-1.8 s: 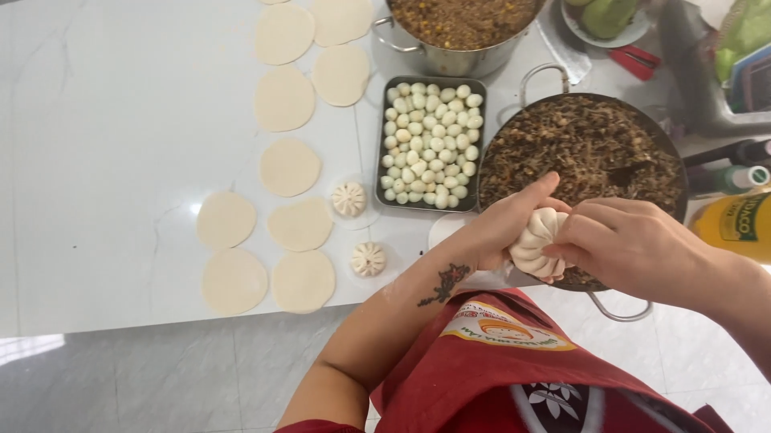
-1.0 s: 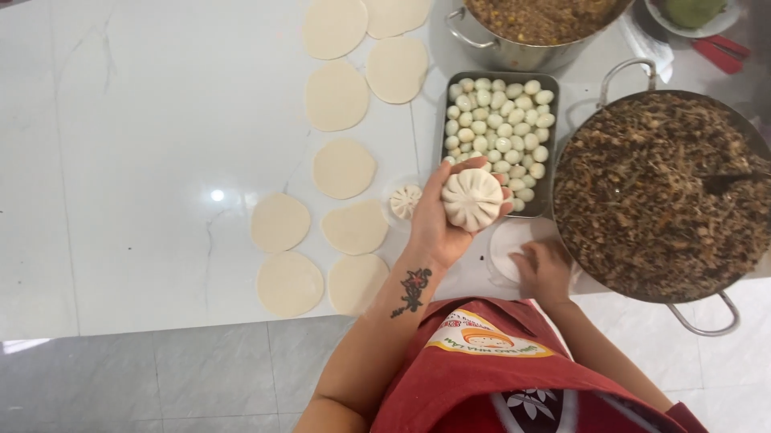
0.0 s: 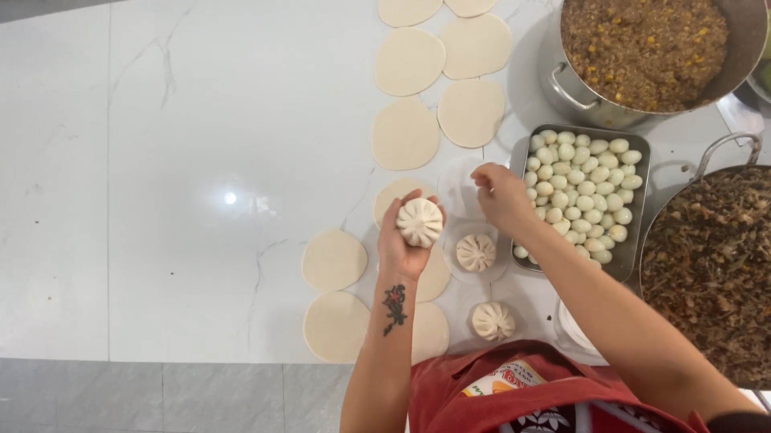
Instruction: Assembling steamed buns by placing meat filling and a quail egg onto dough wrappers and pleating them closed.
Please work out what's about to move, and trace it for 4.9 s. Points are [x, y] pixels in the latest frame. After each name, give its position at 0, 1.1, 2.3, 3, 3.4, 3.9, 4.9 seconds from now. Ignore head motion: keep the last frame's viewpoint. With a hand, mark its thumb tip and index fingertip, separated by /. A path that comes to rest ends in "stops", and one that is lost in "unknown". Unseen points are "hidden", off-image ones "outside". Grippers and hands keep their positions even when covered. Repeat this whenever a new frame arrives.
pleated white bun: [419, 221] [478, 184] [459, 183] stops
round translucent paper liner: [465, 188] hidden hidden [527, 209] stops
round dough wrapper: [471, 112] [471, 112] [632, 226] outside outside outside [762, 307]
left hand: [399, 202]/[418, 192] [480, 179]/[461, 168] [655, 245]/[648, 203] outside outside outside outside
right hand: [477, 198]/[474, 181] [502, 129]/[511, 111] outside outside outside outside outside

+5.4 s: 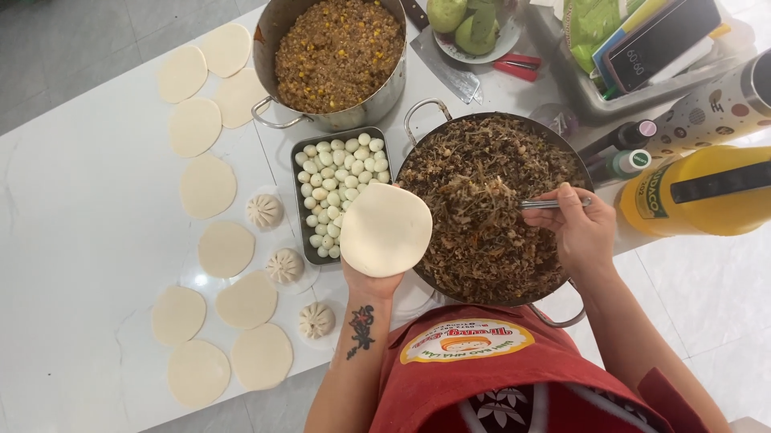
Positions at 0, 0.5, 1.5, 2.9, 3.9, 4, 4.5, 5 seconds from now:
round dough wrapper: [385, 230] [440, 188] [423, 207] [479, 210] [427, 222] [424, 221] [436, 208] [469, 221]
metal spoon: [536, 204] [592, 155] [582, 190] [529, 186] [560, 193] [547, 197] [594, 183] [552, 181]
portion of brown meat filling: [484, 202] [521, 169] [417, 214] [473, 211] [423, 225] [422, 226] [433, 211] [466, 222]
left hand: [368, 215]/[400, 191] [419, 167]/[450, 149] [464, 204]/[451, 190] [465, 167]/[489, 167] [423, 191]/[452, 194] [421, 191]/[450, 193] [426, 177]/[458, 171] [465, 185]/[483, 189]
right hand: [567, 186]/[549, 197] [636, 135]/[609, 155] [601, 191]/[590, 198] [540, 241]/[529, 227] [582, 198]/[567, 202] [572, 199]/[557, 202] [642, 187]/[616, 194] [614, 236]/[587, 245]

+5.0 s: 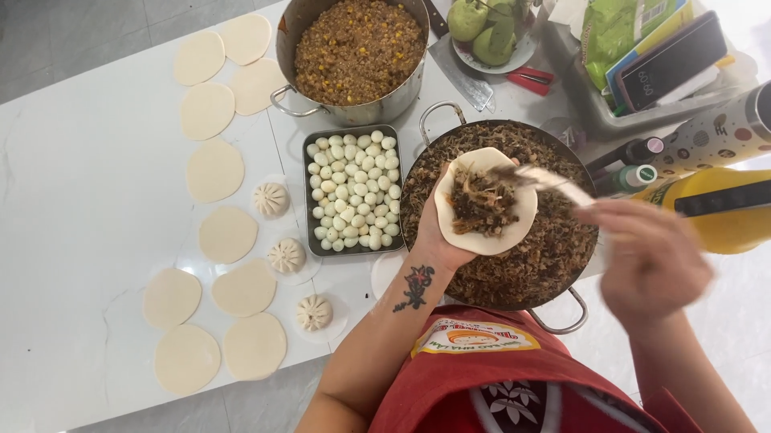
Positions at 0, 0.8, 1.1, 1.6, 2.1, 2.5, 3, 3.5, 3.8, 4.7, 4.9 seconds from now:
round dough wrapper: [485, 201] [483, 244] [464, 239] [413, 242] [327, 262] [230, 266] [229, 233] [283, 224] [292, 234] [319, 253] [321, 254]
metal spoon: [557, 184] hidden hidden [592, 209] stops
portion of brown meat filling: [482, 202] [479, 244] [462, 241] [411, 245] [326, 264] [229, 267] [227, 235] [277, 230] [287, 238] [324, 255] [324, 255]
peeled quail egg: hidden hidden hidden hidden hidden hidden [327, 194] [235, 229] [292, 234] [327, 255] [327, 256]
left hand: [484, 166]/[502, 170] [472, 193]/[501, 199] [457, 191]/[490, 193] [400, 195]/[428, 194] [309, 230]/[340, 220] [217, 235]/[245, 217] [187, 224]/[212, 194] [238, 206]/[277, 182] [252, 215]/[285, 197] [282, 225]/[328, 214] [284, 225]/[330, 214]
right hand: [626, 218]/[600, 227] [490, 203]/[465, 208] [478, 207]/[448, 202] [390, 199]/[392, 213] [347, 181]/[351, 168] [333, 197]/[337, 186] [329, 203]/[324, 189] [246, 233]/[233, 220] [271, 228]/[267, 212] [330, 231]/[331, 215] [332, 226]/[338, 215]

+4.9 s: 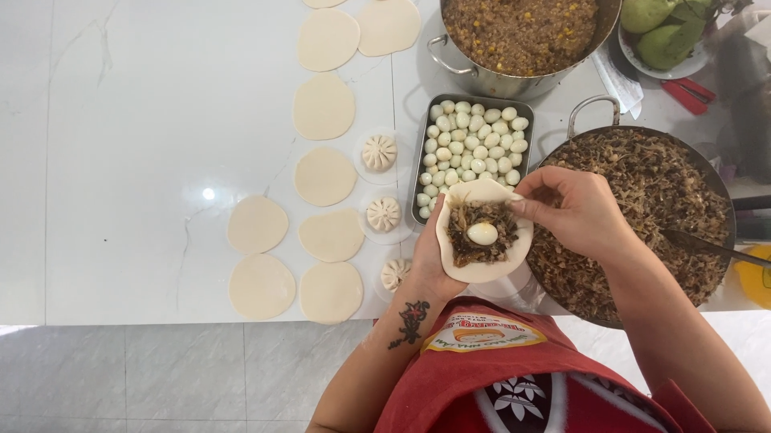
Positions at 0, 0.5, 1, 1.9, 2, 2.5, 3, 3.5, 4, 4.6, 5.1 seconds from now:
round dough wrapper: [483, 231] [483, 230] [479, 220] [477, 211] [476, 210] [482, 223] [475, 209] [480, 213] [480, 206] [486, 185] [488, 203]
portion of brown meat filling: [479, 232] [478, 231] [474, 219] [472, 207] [471, 206] [476, 220] [469, 206] [472, 209] [472, 205] [474, 188] [474, 182]
peeled quail egg: [482, 233] [484, 235] [480, 219] [481, 208] [479, 206] [485, 220] [481, 205] [485, 209] hidden hidden hidden
left hand: [445, 191]/[494, 191] [443, 192]/[486, 194] [434, 187]/[479, 182] [486, 218]/[470, 170] [485, 212]/[467, 170] [496, 227]/[489, 186] [488, 210]/[476, 172] [496, 217]/[487, 176] [496, 202]/[491, 177] [496, 186]/[483, 146] [494, 195]/[505, 164]
right hand: [515, 208]/[520, 197] [502, 208]/[504, 198] [509, 192]/[513, 187] [512, 188]/[513, 185] [508, 189]/[504, 188] [504, 203]/[500, 188] [505, 199]/[509, 191] [510, 200]/[508, 192] [502, 196]/[503, 193] [517, 177]/[524, 175] [506, 186]/[510, 198]

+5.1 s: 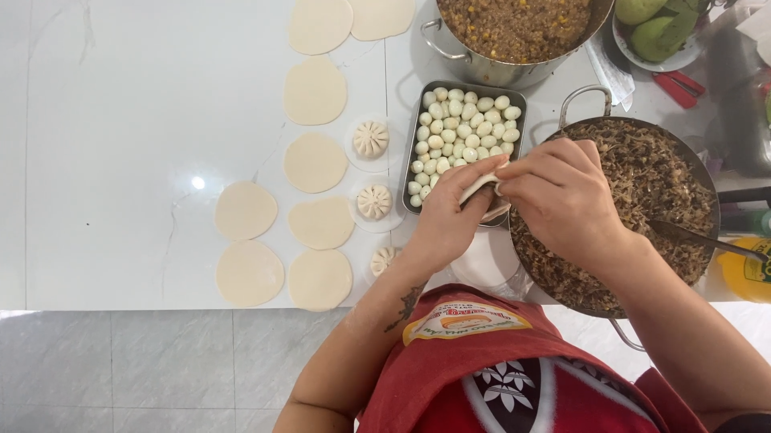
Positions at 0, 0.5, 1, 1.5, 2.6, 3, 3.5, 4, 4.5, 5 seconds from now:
round dough wrapper: [484, 196] [481, 168] [495, 187] [539, 169] [689, 194] [706, 201] [729, 180] [734, 214] [750, 230] [761, 260]
portion of brown meat filling: [470, 175] [470, 170] [502, 165] [535, 159] hidden hidden hidden hidden hidden hidden
left hand: [490, 189]/[501, 157] [483, 162]/[470, 131] [500, 184]/[514, 148] [535, 165]/[537, 133] [684, 197]/[702, 163] [696, 214]/[728, 185] [756, 183]/[739, 138] [733, 195]/[739, 170] [753, 197]/outside [762, 201]/outside
right hand: [502, 178]/[506, 191] [505, 168]/[515, 160] [512, 182]/[513, 192] [555, 176]/[565, 172] [687, 210]/[702, 208] [730, 219]/[732, 224] [726, 196]/[741, 195] [752, 226]/[748, 224] outside outside

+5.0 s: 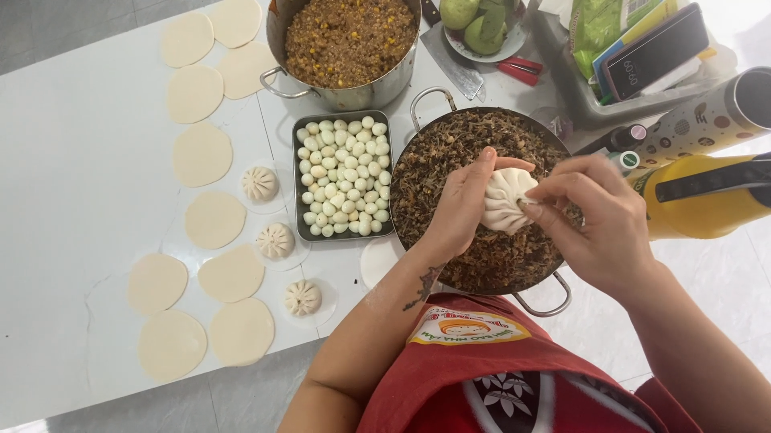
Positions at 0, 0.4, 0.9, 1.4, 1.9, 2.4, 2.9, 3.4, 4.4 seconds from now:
round dough wrapper: [508, 200] [509, 213] [504, 228] [506, 242] [511, 246] [517, 229] [511, 226] [517, 209] [345, 187]
left hand: [488, 149]/[532, 170] [511, 151]/[546, 196] [514, 160]/[543, 213] [518, 168]/[547, 225] [525, 177]/[544, 225] [516, 161]/[554, 202] [512, 153]/[553, 199] [510, 157]/[545, 182] [320, 165]/[333, 153]
right hand: [527, 202]/[533, 197] [529, 223]/[528, 210] [525, 237]/[523, 223] [529, 247]/[523, 238] [532, 244]/[527, 230] [538, 224]/[548, 214] [534, 235]/[528, 208] [541, 211]/[545, 209] [434, 252]/[426, 253]

